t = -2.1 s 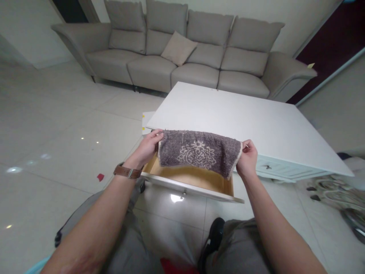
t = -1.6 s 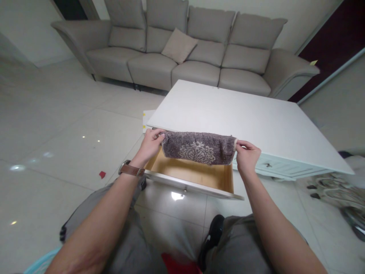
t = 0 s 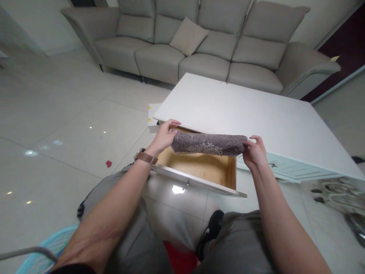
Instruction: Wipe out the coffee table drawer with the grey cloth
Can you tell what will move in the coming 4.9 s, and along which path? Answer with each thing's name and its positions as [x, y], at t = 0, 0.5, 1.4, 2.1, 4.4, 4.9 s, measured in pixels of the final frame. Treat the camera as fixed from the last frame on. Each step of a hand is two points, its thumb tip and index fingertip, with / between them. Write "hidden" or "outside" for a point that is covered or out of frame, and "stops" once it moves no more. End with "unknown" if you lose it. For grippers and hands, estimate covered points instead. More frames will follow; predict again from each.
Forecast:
grey patterned cloth: [209, 144] [205, 146] [207, 151] [195, 157] [208, 148] [180, 137]
left hand: [179, 132]/[181, 125] [180, 137]/[178, 138] [206, 143]/[206, 137] [197, 141]/[194, 136] [218, 146]/[213, 138] [186, 130]/[177, 124]
right hand: [243, 141]/[249, 139] [235, 149]/[237, 148] [209, 150]/[215, 141] [209, 154]/[211, 148] [231, 165]/[228, 161] [231, 165]/[228, 162]

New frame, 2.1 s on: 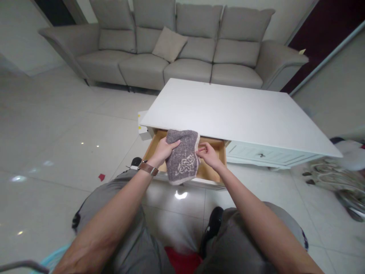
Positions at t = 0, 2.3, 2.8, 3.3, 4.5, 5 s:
grey patterned cloth: [183, 157] [198, 147] [170, 140] [171, 142] [198, 148] [200, 150]
left hand: [181, 141]/[179, 137] [208, 144]/[202, 137] [175, 132]/[166, 128] [178, 137]/[169, 132] [208, 143]/[206, 140] unknown
right hand: [197, 152]/[199, 146] [222, 160]/[220, 157] [222, 160]/[220, 158] stops

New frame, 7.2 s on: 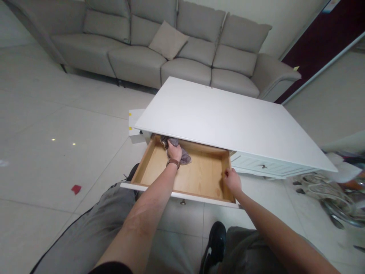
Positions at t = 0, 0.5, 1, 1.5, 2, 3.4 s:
grey patterned cloth: [175, 149] [174, 149] [219, 162] [173, 151] [170, 152] [150, 152]
left hand: [178, 145]/[170, 139] [179, 146]/[174, 139] [227, 162]/[229, 153] [180, 156]/[188, 154] [176, 154]/[182, 153] [155, 164]/[158, 165]

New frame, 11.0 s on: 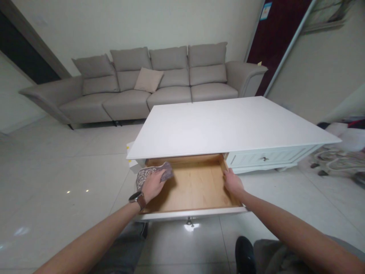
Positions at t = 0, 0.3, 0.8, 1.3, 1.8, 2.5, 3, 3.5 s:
grey patterned cloth: [153, 176] [174, 183] [162, 175] [177, 171] [202, 173] [163, 186] [170, 186] [208, 186]
left hand: [166, 180]/[172, 172] [171, 195]/[180, 183] [162, 184]/[167, 171] [189, 177]/[185, 167] [211, 184]/[215, 171] [164, 198]/[170, 192] [176, 197]/[179, 191] [223, 203]/[228, 196]
right hand: [228, 178]/[225, 176] [228, 177]/[225, 175] [228, 178]/[224, 176] [226, 175]/[222, 168] [226, 175]/[225, 161] stops

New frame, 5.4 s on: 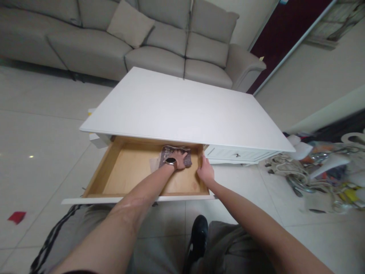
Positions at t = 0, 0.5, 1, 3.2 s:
grey patterned cloth: hidden [178, 178] [127, 172] [185, 169]
right hand: [202, 167]/[202, 154] [202, 167]/[202, 157] [202, 169]/[203, 158] [189, 169]/[182, 168]

